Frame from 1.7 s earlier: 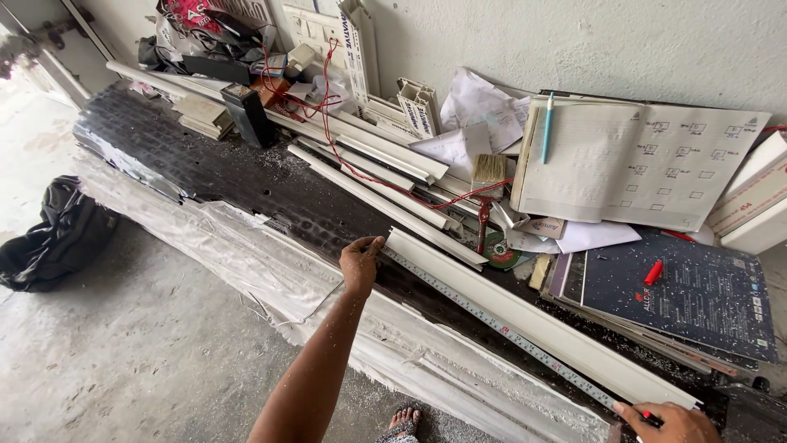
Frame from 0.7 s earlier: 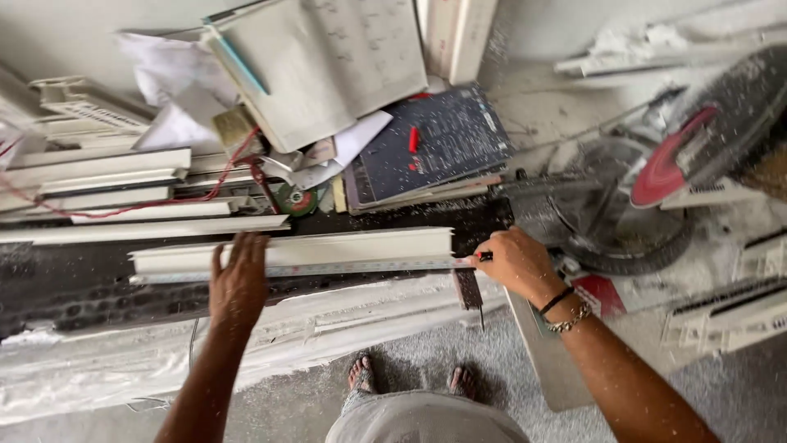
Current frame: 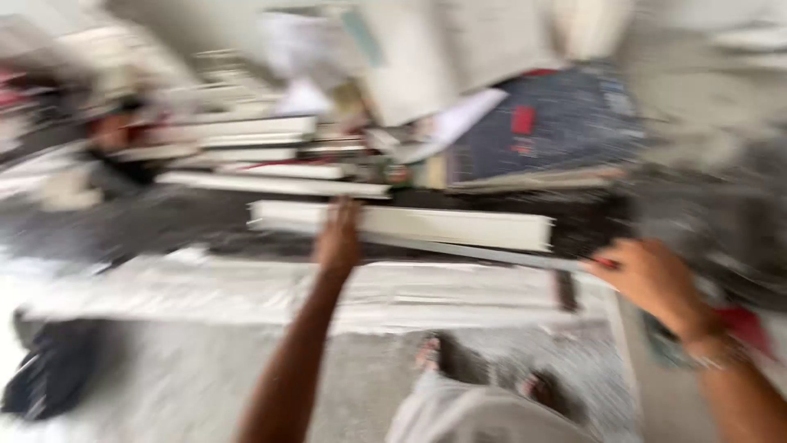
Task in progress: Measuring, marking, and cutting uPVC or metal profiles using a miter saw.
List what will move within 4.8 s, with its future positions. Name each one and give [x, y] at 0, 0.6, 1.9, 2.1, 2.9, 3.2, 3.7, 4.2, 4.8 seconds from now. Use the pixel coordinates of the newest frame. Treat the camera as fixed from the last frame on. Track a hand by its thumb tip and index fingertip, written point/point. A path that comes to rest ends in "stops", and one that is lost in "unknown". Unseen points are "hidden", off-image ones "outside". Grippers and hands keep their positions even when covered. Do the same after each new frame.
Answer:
white uPVC profile: [403, 225] [403, 225] [403, 225] [403, 225] [403, 225] [403, 225] [403, 225] [409, 221] [457, 231]
tape measure: [621, 267] [616, 258] [611, 260] [611, 261] [608, 259] [610, 261] [608, 317] [712, 377] hidden
black marker with red end: [607, 263] [608, 254] [595, 255] [597, 256] [598, 254] [601, 255] [603, 311] [711, 382] [584, 304]
left hand: [343, 237]/[353, 202] [340, 235]/[347, 203] [339, 240]/[348, 203] [343, 242]/[352, 201] [345, 239]/[352, 200] [345, 243]/[353, 199] [385, 263]/[379, 204] [405, 247]/[399, 205] [474, 259]/[459, 217]
right hand: [584, 268]/[595, 263] [584, 265]/[601, 257] [575, 259]/[591, 254] [577, 260]/[592, 254] [578, 258]/[592, 252] [576, 261]/[592, 257] [577, 312]/[595, 314] [692, 359]/[724, 368] [626, 288]/[575, 289]

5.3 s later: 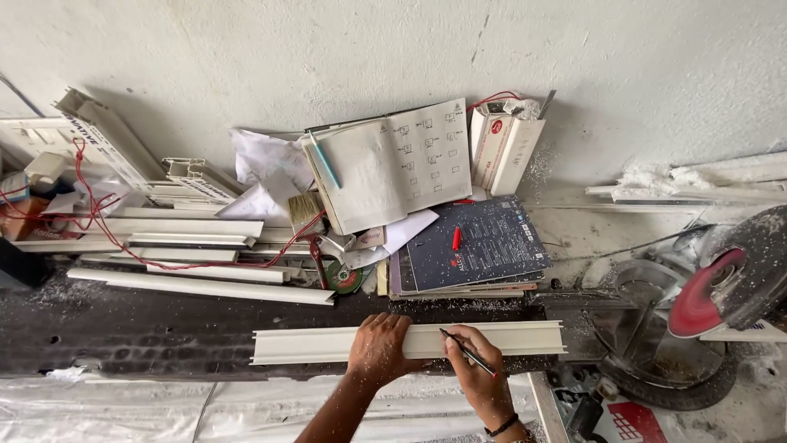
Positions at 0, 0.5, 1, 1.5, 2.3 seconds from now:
black marker with red end: [467, 352] [457, 338] [448, 348] [443, 351] [455, 350]
right hand: [449, 340]/[446, 332] [436, 330]/[435, 326] [428, 338]/[430, 337] [424, 342]/[425, 343] [434, 338]/[436, 343]

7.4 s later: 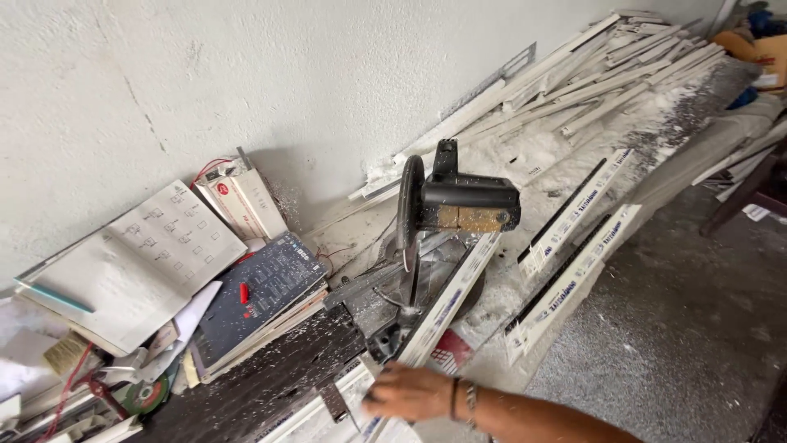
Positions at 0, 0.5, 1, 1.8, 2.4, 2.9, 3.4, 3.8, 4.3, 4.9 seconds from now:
white uPVC profile: [443, 310] [371, 366] [298, 425] [305, 325] [305, 319] [312, 315] [307, 319] [306, 317] [303, 320] [302, 323]
black marker with red end: hidden hidden [361, 403] [420, 186] [421, 206] [421, 218] stops
miter saw with red blade guard: [418, 207] [418, 207] [418, 207] [409, 204] [407, 216] stops
right hand: [383, 413]/[378, 409] outside [342, 391]/[347, 399] [402, 182]/[433, 188] [401, 196]/[421, 191] [404, 206]/[423, 198] stops

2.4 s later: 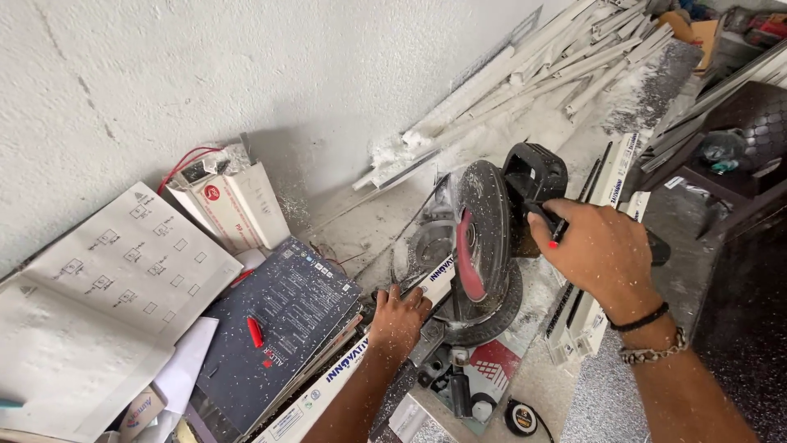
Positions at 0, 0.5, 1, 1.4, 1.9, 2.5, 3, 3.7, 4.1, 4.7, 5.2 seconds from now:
black marker with red end: [558, 233] [555, 248] [556, 245] [555, 240] [556, 239] [554, 245] [554, 251] [551, 261] [548, 273] [541, 295] [535, 301]
miter saw with red blade guard: [489, 229] [488, 235] [487, 234] [486, 232] [487, 232] [485, 233] [485, 233] [484, 234] [483, 238] [484, 245] [483, 245]
right hand: [533, 220]/[548, 209] [533, 232]/[548, 218] [532, 228]/[545, 215] [533, 224]/[545, 212] [532, 225]/[545, 213] [532, 229]/[544, 216] [532, 232]/[544, 220] [530, 239]/[542, 227] [528, 249]/[540, 239] [523, 267]/[535, 258] [518, 272]/[527, 258]

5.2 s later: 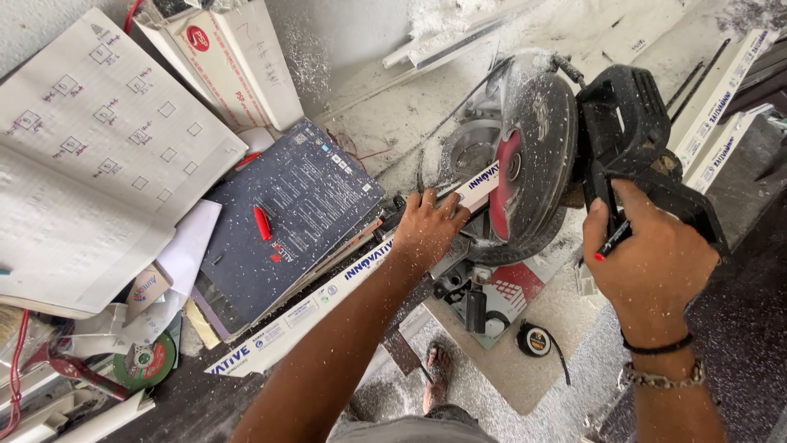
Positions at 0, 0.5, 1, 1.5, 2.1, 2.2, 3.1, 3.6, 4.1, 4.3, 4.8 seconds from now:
white uPVC profile: [359, 271] [358, 273] [360, 272] [358, 275] [261, 400] [247, 410] [230, 423] stops
tape measure: [534, 340] [534, 340] [534, 340] [534, 340] [531, 343] [527, 344] [406, 348] [395, 349] [385, 364] [425, 329] [459, 309]
black marker with red end: [612, 241] [604, 251] [593, 263] [661, 202] [548, 345] [544, 345] [423, 309] [410, 299] [389, 355] [421, 313] [450, 293]
miter saw with red blade guard: [539, 160] [537, 164] [534, 168] [543, 141] [556, 127] stops
left hand: [442, 234]/[461, 214] [443, 234]/[460, 214] [444, 233]/[462, 215] [425, 244]/[449, 215] [245, 432]/[232, 393] outside/[210, 415] outside outside outside/[201, 406] outside/[188, 404] outside/[170, 424]
right hand: [600, 202]/[617, 184] [592, 214]/[612, 201] [582, 221]/[601, 206] [644, 169]/[666, 152] [518, 357]/[532, 322] [514, 355]/[529, 322] [398, 319]/[402, 308] [388, 317]/[394, 305] [365, 354]/[373, 336] [399, 327]/[405, 311] [427, 307]/[432, 294]

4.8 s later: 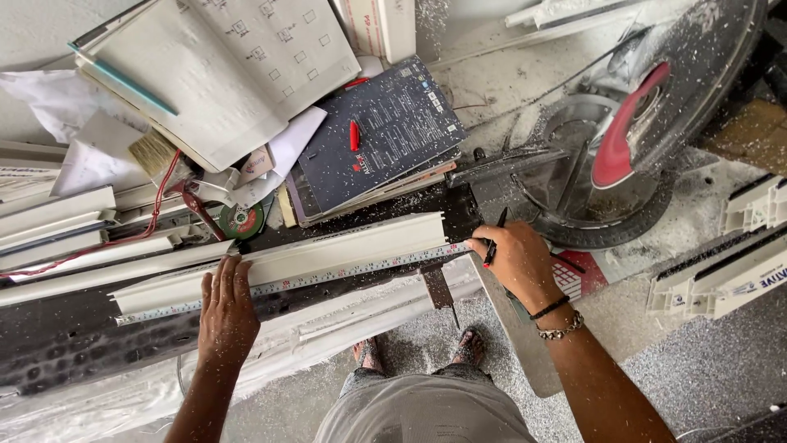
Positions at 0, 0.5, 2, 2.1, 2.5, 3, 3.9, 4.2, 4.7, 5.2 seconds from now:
white uPVC profile: [283, 263] [283, 263] [307, 277] [314, 276] [308, 277] [299, 277] [298, 276] [299, 274] stops
tape measure: [498, 250] [497, 247] [566, 336] [566, 336] hidden hidden hidden hidden hidden hidden
black marker with red end: [496, 239] [495, 237] [529, 333] [464, 331] [339, 286] [337, 285] [370, 274] [367, 270] [369, 271] [403, 249]
left hand: [233, 300]/[244, 262] [232, 305]/[245, 262] [319, 299]/[297, 259] [330, 296]/[305, 263] [330, 296]/[304, 263] [323, 292]/[296, 266] [323, 295]/[297, 265] [326, 293]/[300, 264] stops
right hand: [469, 244]/[477, 235] [470, 244]/[478, 236] [517, 308]/[515, 291] [457, 309]/[443, 294] [318, 280]/[316, 278] [319, 278]/[315, 276] [348, 265]/[346, 267] [349, 262]/[347, 260] [350, 261]/[348, 261] [371, 238]/[370, 242]

